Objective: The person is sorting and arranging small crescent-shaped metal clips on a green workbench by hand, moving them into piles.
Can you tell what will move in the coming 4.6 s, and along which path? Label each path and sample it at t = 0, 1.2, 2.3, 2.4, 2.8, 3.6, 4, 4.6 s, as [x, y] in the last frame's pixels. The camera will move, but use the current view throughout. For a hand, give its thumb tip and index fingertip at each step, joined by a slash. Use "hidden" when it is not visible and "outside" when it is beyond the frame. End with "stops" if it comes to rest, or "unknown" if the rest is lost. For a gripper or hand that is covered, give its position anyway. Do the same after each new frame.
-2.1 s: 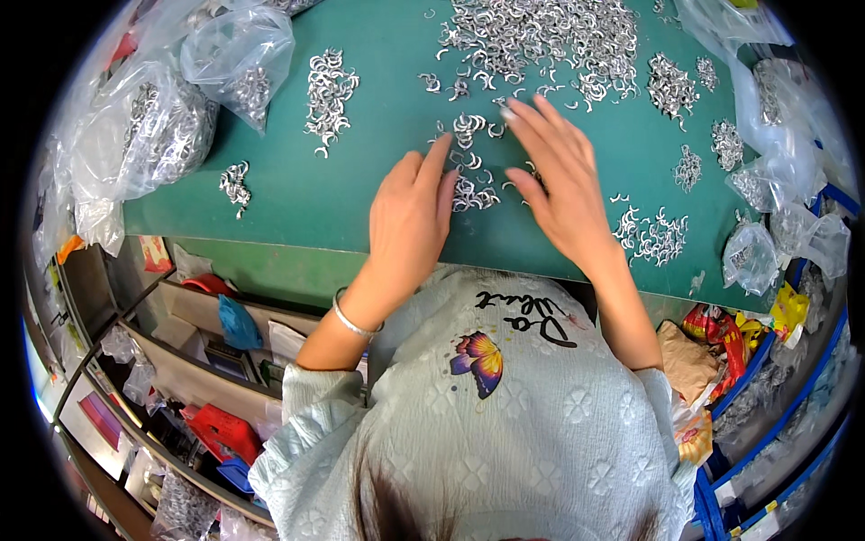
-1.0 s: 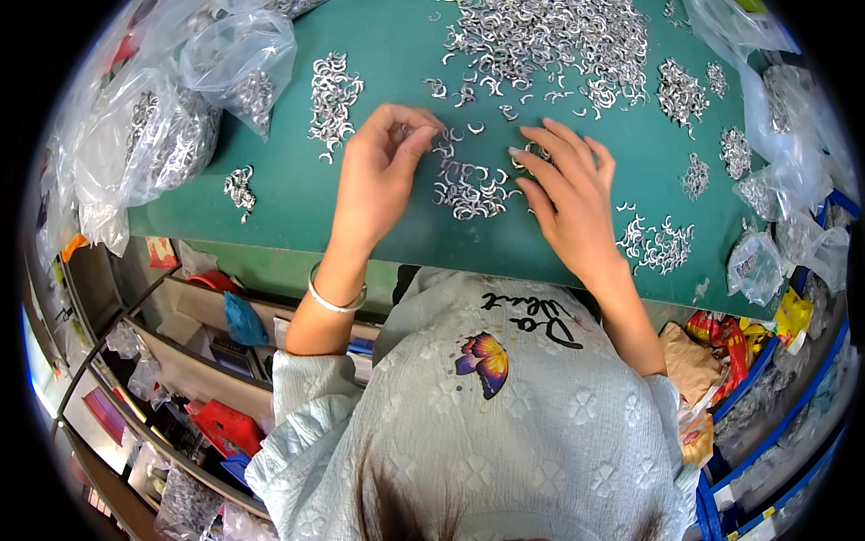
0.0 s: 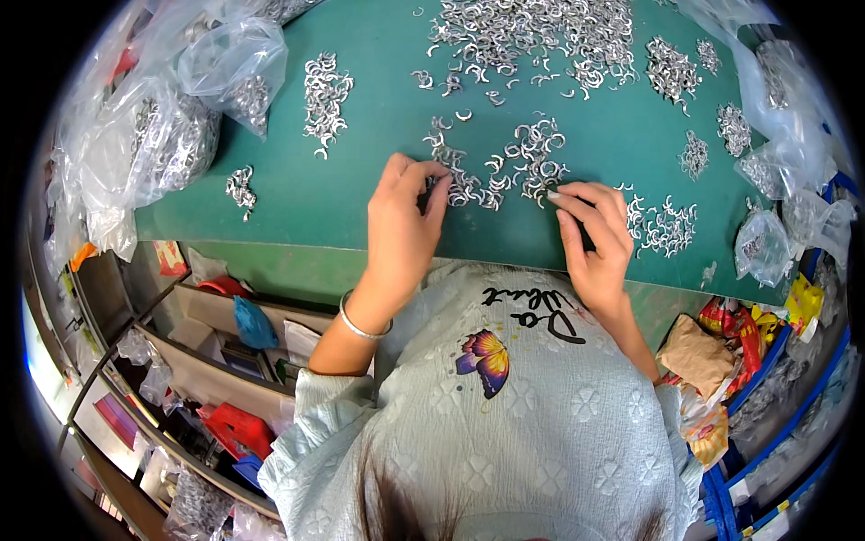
left hand: [445, 183]/[441, 174] [589, 218]/[635, 210] [513, 222]/[536, 190] [500, 221]/[525, 190] [539, 232]/[555, 205] [563, 238]/[582, 216] [556, 241]/[563, 226] [587, 231]/[602, 217]
right hand: [558, 214]/[555, 198] [620, 174]/[585, 152] [580, 239]/[586, 208] [581, 250]/[592, 216] [567, 261]/[582, 222] [582, 263]/[593, 237] [608, 252]/[613, 226] [618, 226]/[632, 220]

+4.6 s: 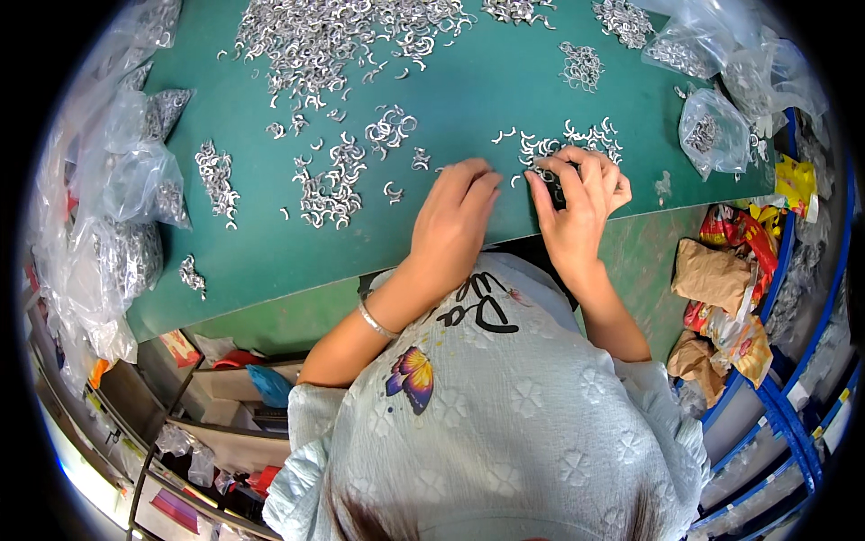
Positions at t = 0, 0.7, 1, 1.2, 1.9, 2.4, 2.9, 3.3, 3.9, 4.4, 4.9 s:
silver crescent clip: hidden hidden [545, 172] [586, 128] hidden hidden hidden hidden hidden hidden hidden
left hand: [494, 196]/[499, 175] [485, 197]/[487, 176] [482, 198]/[482, 179] [485, 195]/[486, 177] [467, 199]/[467, 170] [449, 229]/[443, 201] [442, 233]/[441, 216] stops
right hand: [531, 177]/[541, 165] [534, 177]/[541, 166] [545, 172]/[551, 170] [590, 127]/[595, 126] [511, 187]/[513, 169] [461, 180]/[460, 166] [456, 165]/[448, 149] [478, 171]/[470, 153] [496, 168]/[492, 152] [506, 151]/[509, 139] [492, 155]/[493, 143]

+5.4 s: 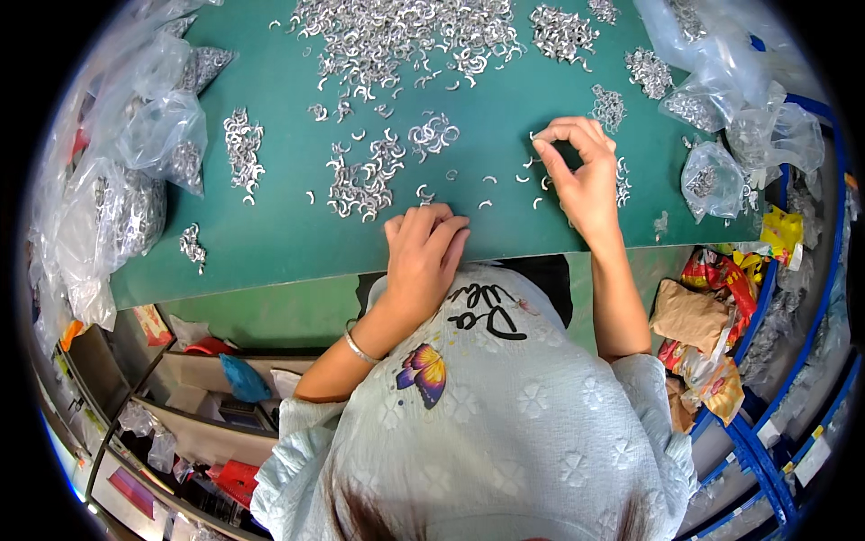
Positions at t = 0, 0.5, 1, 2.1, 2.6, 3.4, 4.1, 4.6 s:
silver crescent clip: [534, 137] [610, 8] hidden hidden hidden hidden hidden hidden
silver crescent clip: hidden hidden hidden hidden hidden [439, 209] [727, 207] hidden
right hand: [539, 142]/[546, 137] [608, 9]/[614, 10] [529, 169]/[527, 150] [468, 181]/[465, 168] [492, 171]/[488, 159] [447, 221]/[449, 205] [724, 203]/[725, 205] [729, 220]/[733, 214]

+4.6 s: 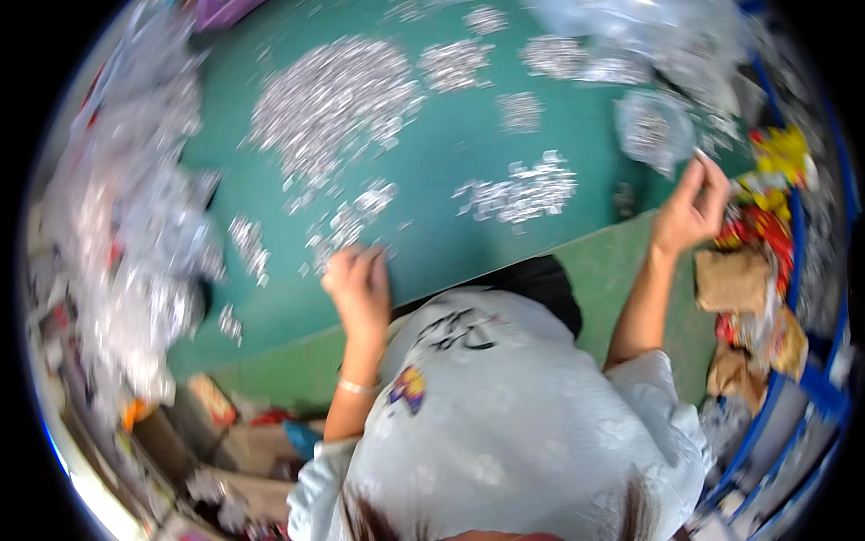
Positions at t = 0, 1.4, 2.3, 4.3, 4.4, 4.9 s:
left hand: [376, 261]/[376, 252] [386, 256]/[378, 237] [402, 270]/[397, 248] [409, 286]/[399, 264] [406, 287]/[396, 265] [404, 292]/[400, 267]
right hand: [690, 158]/[692, 150] [456, 81]/[453, 74] [458, 270]/[432, 238] [429, 275]/[418, 262] [431, 271]/[424, 262] [435, 275]/[433, 267]

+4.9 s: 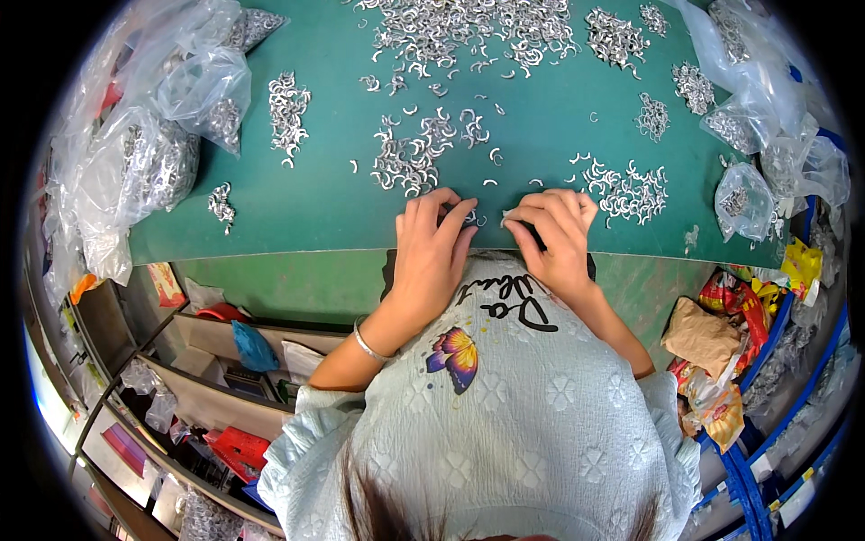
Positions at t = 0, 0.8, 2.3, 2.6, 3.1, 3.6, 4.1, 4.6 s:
right hand: [505, 226]/[510, 218] [510, 217]/[514, 205] [504, 164]/[513, 155] [501, 171]/[518, 161] [558, 141]/[577, 142] [601, 118]/[616, 117] [605, 129]/[618, 128] [494, 184]/[491, 162]

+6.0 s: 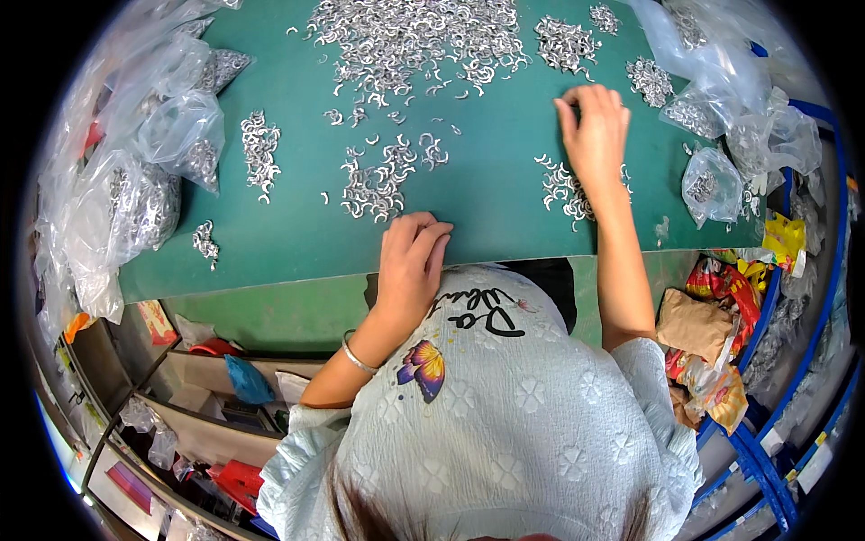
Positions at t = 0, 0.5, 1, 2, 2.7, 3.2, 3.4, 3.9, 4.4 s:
small bunch of silver crescent clips: [432, 150] [432, 150] [432, 150] [432, 150] [470, 193] [466, 197] [465, 197] [445, 221] [444, 227]
silver crescent clip: [456, 130] [471, 149] [632, 118] hidden hidden hidden hidden hidden hidden
left hand: [443, 241]/[447, 226] [444, 241]/[449, 223] [444, 240]/[449, 225] [442, 240]/[448, 225] [442, 240]/[450, 226] [452, 223]/[451, 199] [451, 215]/[449, 199] [443, 231]/[439, 210] [447, 233]/[445, 219]
right hand: [561, 106]/[571, 104] [479, 156]/[473, 142] [635, 123]/[637, 121] [620, 104]/[621, 89] [486, 268]/[472, 215] [509, 233]/[507, 210] [502, 232]/[503, 218] [476, 218]/[474, 206] [478, 218]/[479, 206]

